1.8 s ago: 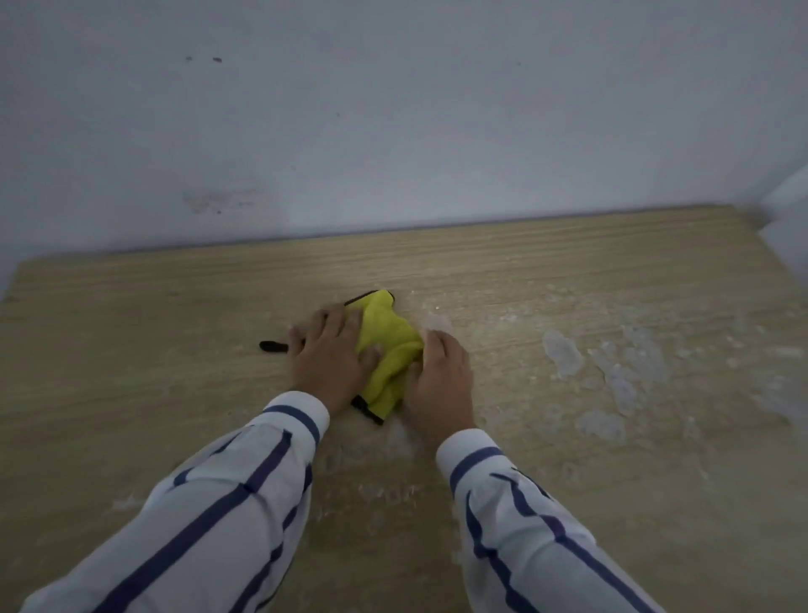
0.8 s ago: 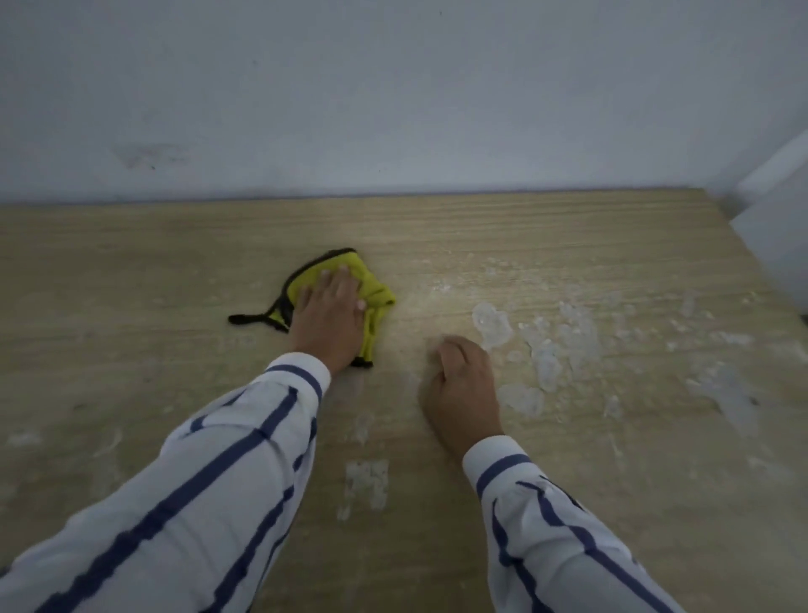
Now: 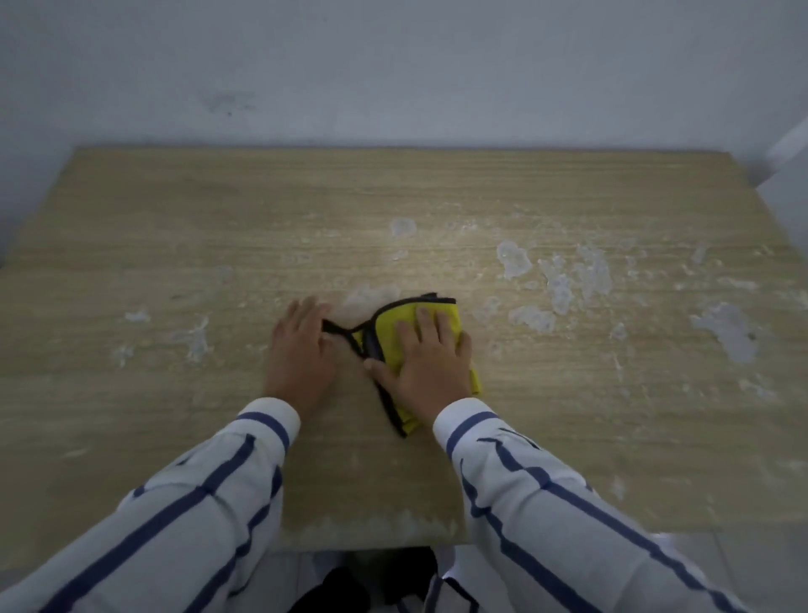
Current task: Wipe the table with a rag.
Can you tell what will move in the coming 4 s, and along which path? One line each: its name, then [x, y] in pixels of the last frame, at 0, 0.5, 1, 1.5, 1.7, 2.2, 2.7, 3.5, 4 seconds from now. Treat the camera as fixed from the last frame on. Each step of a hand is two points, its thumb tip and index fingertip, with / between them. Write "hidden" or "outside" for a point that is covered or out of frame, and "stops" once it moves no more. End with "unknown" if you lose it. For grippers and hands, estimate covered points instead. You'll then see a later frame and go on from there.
yellow rag with black trim: [419, 354] [359, 372] [427, 404] [461, 365] [458, 352] [488, 362] [488, 301] [597, 224] [627, 267]
left hand: [322, 332]/[322, 300] [291, 353]/[293, 318] [315, 367]/[310, 330] [366, 370]/[361, 333] [378, 358]/[370, 325] [432, 349]/[428, 312] [429, 288]/[409, 258] [478, 240]/[454, 215] [508, 239]/[488, 215]
right hand: [377, 355]/[402, 325] [334, 369]/[349, 335] [407, 400]/[424, 371] [447, 366]/[463, 340] [445, 346]/[454, 319] [474, 363]/[484, 329] [477, 295]/[470, 280] [584, 221]/[588, 208] [618, 268]/[614, 256]

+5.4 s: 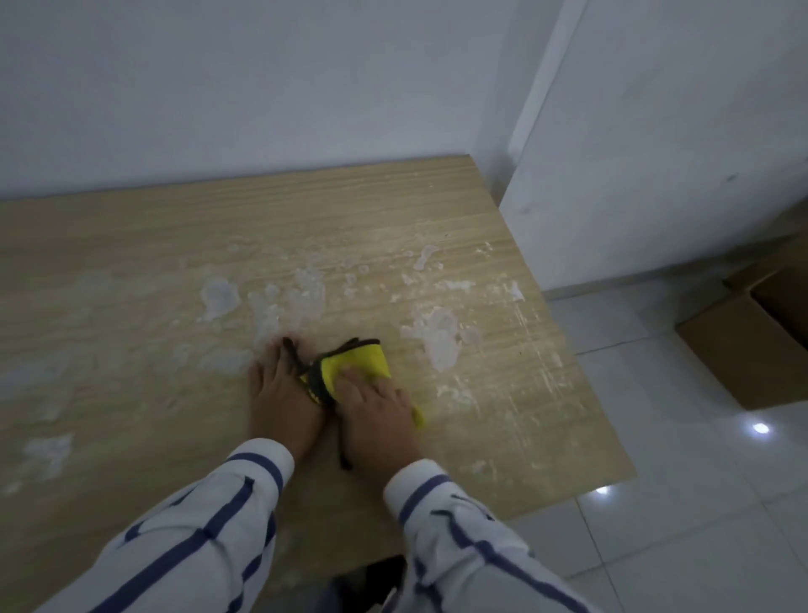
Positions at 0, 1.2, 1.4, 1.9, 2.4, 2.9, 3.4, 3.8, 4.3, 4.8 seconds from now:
yellow rag with black trim: [357, 386] [577, 407] [433, 403] [232, 489] [177, 424] [219, 338] outside outside outside outside
left hand: [325, 372]/[299, 333] [323, 482]/[297, 441] [320, 479]/[291, 437] [125, 455]/[104, 423] [27, 431]/[55, 405] [232, 349]/[230, 313] outside outside outside outside
right hand: [348, 414]/[335, 375] [576, 397]/[578, 390] [425, 406]/[422, 376] [223, 505]/[211, 473] [148, 433]/[166, 402] [252, 322]/[246, 312] [85, 351]/[99, 334] outside outside outside

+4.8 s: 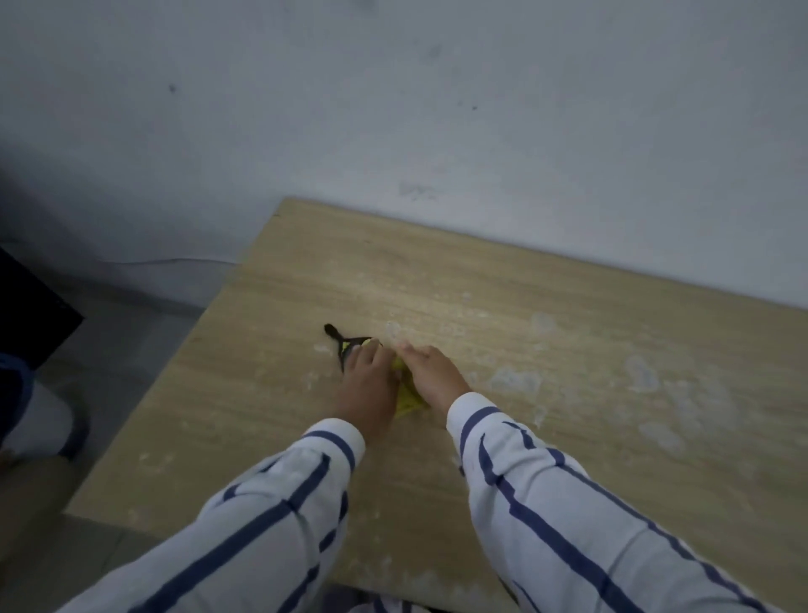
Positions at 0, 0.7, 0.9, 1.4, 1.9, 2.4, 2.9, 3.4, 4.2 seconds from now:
yellow rag with black trim: [389, 374] [441, 356] [415, 367] [339, 344] [192, 315] [335, 287] [344, 251] [344, 246] [340, 236]
left hand: [391, 369]/[393, 354] [434, 334]/[420, 336] [405, 359]/[383, 318] [345, 353]/[341, 337] [193, 307]/[177, 305] [328, 290]/[335, 278] [322, 239]/[342, 260] [324, 232]/[323, 212] [336, 250]/[335, 233]
right hand: [395, 338]/[397, 358] [473, 346]/[484, 327] [449, 378]/[449, 356] [434, 373]/[432, 352] [351, 350]/[355, 334] [338, 258]/[338, 276] [374, 225]/[368, 231] [363, 240]/[370, 216] [349, 253]/[360, 239]

